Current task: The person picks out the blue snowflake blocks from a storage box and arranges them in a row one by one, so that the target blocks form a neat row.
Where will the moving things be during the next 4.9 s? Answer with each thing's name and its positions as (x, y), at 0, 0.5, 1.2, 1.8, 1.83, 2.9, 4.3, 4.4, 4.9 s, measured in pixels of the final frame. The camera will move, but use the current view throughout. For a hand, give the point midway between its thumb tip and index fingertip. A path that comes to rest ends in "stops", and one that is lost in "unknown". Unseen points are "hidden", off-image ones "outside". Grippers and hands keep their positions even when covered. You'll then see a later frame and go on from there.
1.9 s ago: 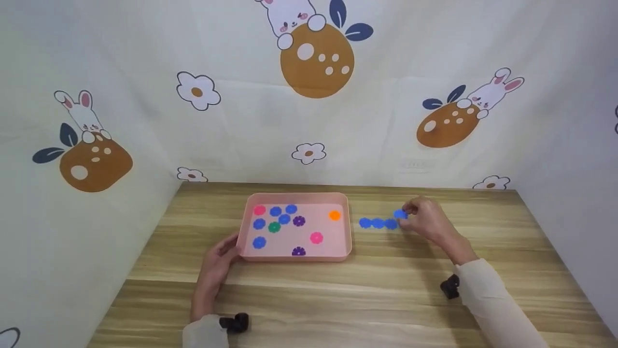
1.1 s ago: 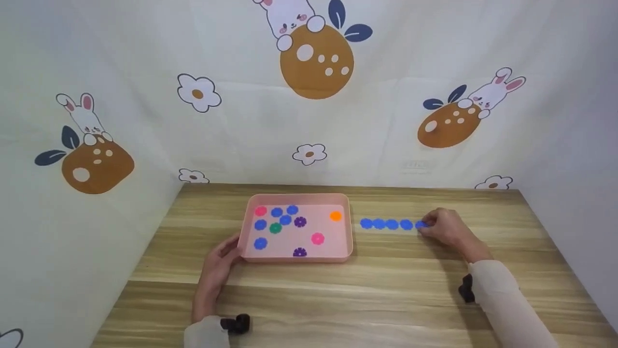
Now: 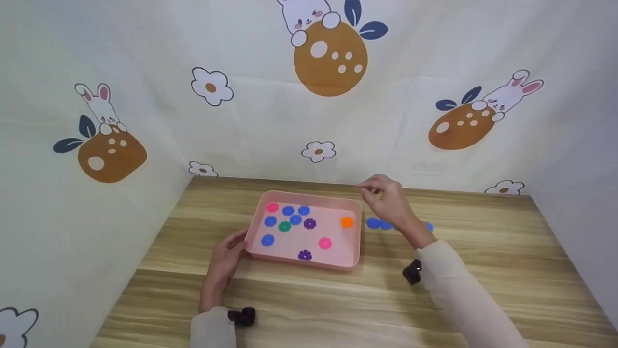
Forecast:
blue snowflake block: (267, 240) (267, 240) (267, 240) (267, 240) (267, 240) (267, 241) (300, 231) (307, 229) (352, 227)
right hand: (354, 193) (287, 225) (265, 238) (262, 243) (262, 243) (261, 245) (295, 235) (303, 234) (350, 232)

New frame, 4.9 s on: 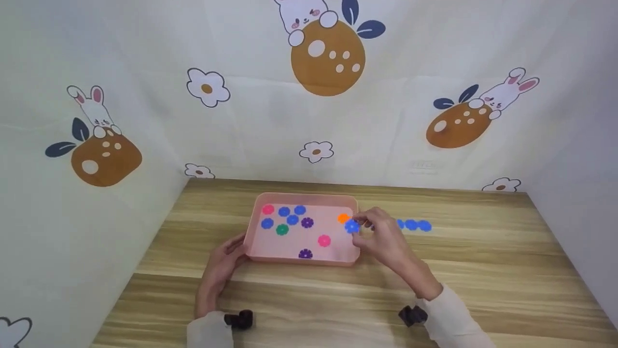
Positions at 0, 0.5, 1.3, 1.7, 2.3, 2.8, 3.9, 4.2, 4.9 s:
blue snowflake block: (352, 227) (393, 226) (439, 222) (439, 227) (438, 225) hidden (439, 227) stops
right hand: (349, 232) (391, 230) (437, 227) (436, 231) (436, 227) (399, 208) (299, 203) (288, 210) (289, 213)

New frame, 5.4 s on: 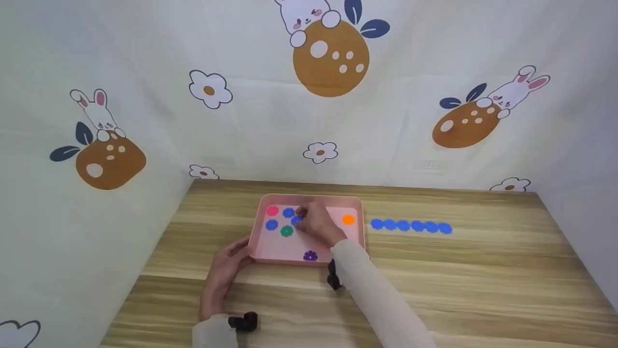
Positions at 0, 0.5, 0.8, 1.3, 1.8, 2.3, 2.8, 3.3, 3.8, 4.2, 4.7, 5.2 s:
blue snowflake block: (296, 221) (296, 222) (297, 220) (298, 214) (326, 211) (377, 209) (435, 207) (462, 227) stops
right hand: (291, 221) (289, 224) (290, 223) (291, 216) (320, 213) (371, 211) (430, 210) (457, 229) (454, 230) (449, 218) (409, 198) (357, 191)

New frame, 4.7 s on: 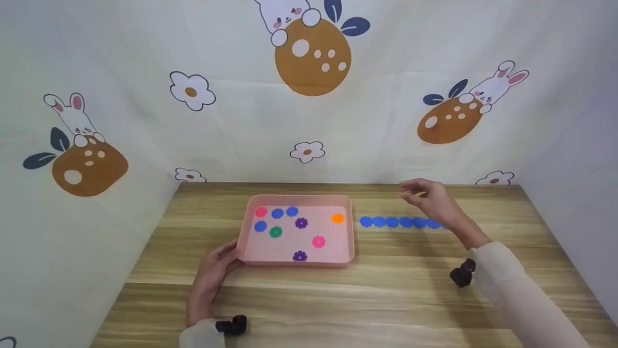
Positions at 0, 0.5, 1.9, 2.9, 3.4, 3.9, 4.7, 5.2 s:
blue snowflake block: (292, 211) (292, 211) (292, 211) (292, 211) (293, 214) (294, 216) (311, 204) (358, 211)
right hand: (396, 194) (345, 190) (286, 207) (286, 213) (286, 213) (287, 218) (305, 206) (354, 212)

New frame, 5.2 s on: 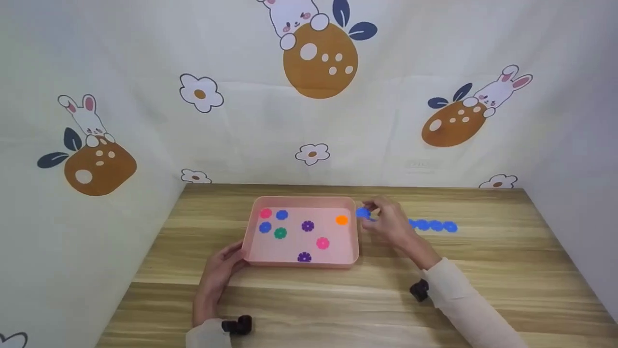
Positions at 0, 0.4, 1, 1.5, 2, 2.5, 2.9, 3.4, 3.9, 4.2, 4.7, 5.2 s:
blue snowflake block: (363, 213) (411, 211) (461, 216) (468, 227) stops
right hand: (359, 214) (406, 212) (457, 216) (463, 229) (460, 226) (428, 202) (378, 191) (326, 197) (285, 198) (275, 203) (275, 209) (276, 215)

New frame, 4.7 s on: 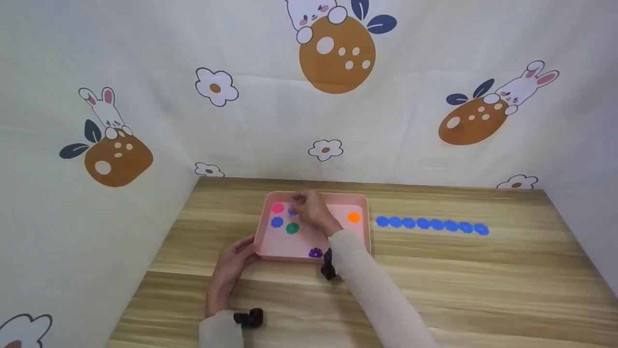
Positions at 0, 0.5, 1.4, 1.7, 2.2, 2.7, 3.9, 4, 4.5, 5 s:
blue snowflake block: (294, 211) (294, 211) (294, 211) (294, 213) (295, 216) (296, 207) (375, 208) (387, 208) (451, 203) (497, 217)
right hand: (287, 205) (288, 210) (286, 211) (287, 213) (287, 216) (289, 208) (370, 209) (382, 209) (447, 202) (491, 216)

